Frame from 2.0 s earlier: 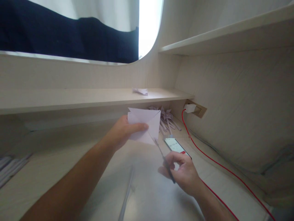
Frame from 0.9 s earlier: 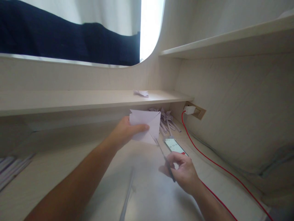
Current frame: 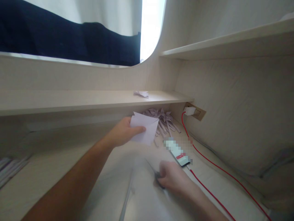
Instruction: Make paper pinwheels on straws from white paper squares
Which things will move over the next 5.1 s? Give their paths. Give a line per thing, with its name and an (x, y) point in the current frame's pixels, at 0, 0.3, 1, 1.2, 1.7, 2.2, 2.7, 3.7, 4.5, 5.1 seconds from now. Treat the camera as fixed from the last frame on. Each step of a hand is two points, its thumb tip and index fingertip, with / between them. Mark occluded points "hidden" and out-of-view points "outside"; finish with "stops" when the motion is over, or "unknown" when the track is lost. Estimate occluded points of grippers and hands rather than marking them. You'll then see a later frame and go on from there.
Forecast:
white paper square: (144, 128) (147, 134) (158, 150) (165, 142) (159, 143) (161, 146) (165, 141) (165, 142) (154, 133) (149, 129)
left hand: (145, 129)/(145, 129) (148, 137)/(148, 137) (157, 148)/(158, 147) (164, 142)/(162, 139) (162, 143)/(161, 141) (163, 149)/(162, 143) (165, 147)/(163, 149) (164, 148)/(162, 150) (155, 137)/(155, 134) (153, 131)/(152, 128)
right hand: (161, 181)/(162, 178) (159, 187)/(160, 183) (167, 152)/(168, 157) (172, 147)/(171, 151) (175, 151)/(174, 145) (170, 159)/(169, 159) (169, 159)/(169, 160) (169, 158)/(169, 159) (160, 170)/(163, 170) (161, 177)/(161, 179)

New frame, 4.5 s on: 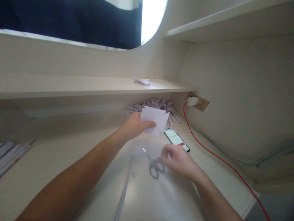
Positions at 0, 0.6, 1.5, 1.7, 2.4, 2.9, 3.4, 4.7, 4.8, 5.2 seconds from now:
white paper square: (154, 122) (150, 117) (142, 110) (142, 110) (149, 118) (149, 118) (149, 118) (141, 141) (142, 144) (142, 140)
dark-handled scissors: (153, 162) (156, 156) (161, 145) (164, 145) (166, 150) (165, 149) (164, 150) (150, 162) stops
left hand: (156, 125)/(156, 122) (154, 119)/(153, 116) (147, 112)/(148, 108) (146, 112)/(148, 107) (151, 121)/(150, 119) (150, 121)/(150, 120) (151, 121)/(150, 119) (141, 144)/(140, 143) (141, 147)/(140, 146) (144, 146)/(143, 143)
right hand: (159, 156)/(163, 157) (160, 163)/(160, 165) (158, 154)/(163, 145) (159, 152)/(162, 146) (156, 157)/(162, 157) (155, 157)/(163, 160) (155, 158)/(165, 160) (158, 153)/(155, 148) (154, 159)/(150, 152) (150, 159)/(147, 156)

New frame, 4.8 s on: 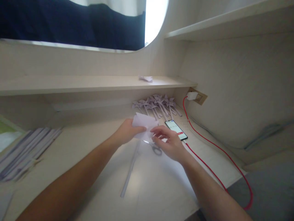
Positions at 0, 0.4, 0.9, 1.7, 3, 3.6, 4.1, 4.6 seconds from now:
white paper square: (146, 127) (146, 125) (145, 124) (139, 121) (147, 115) (150, 113) (151, 116) (151, 117)
small white piece of tape: hidden hidden hidden hidden (159, 96) (162, 97) (158, 101) (168, 97)
left hand: (145, 129)/(145, 129) (147, 128)/(146, 127) (144, 126)/(144, 126) (139, 122)/(138, 123) (149, 102)/(149, 104) (151, 104)/(150, 106) (152, 107)/(151, 111) (152, 107)/(151, 110)
right hand: (155, 137)/(152, 133) (152, 139)/(150, 136) (152, 136)/(150, 136) (148, 149)/(147, 153) (153, 106)/(153, 102) (157, 104)/(156, 103) (155, 107)/(153, 106) (165, 99)/(166, 92)

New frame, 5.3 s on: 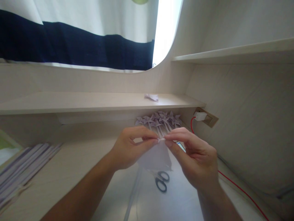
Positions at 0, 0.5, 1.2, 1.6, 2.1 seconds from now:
white paper square: (156, 156) (156, 157) (150, 166) (146, 170) (143, 166)
small white piece of tape: (162, 140) (161, 141) (161, 147) (160, 150) (157, 146)
left hand: (157, 141)/(158, 142) (158, 142)/(158, 143) (159, 147)/(159, 151) (157, 150)/(158, 154) (155, 143)/(155, 149)
right hand: (169, 143)/(166, 140) (168, 144)/(166, 140) (169, 148)/(164, 151) (169, 152)/(163, 156) (159, 146)/(160, 145)

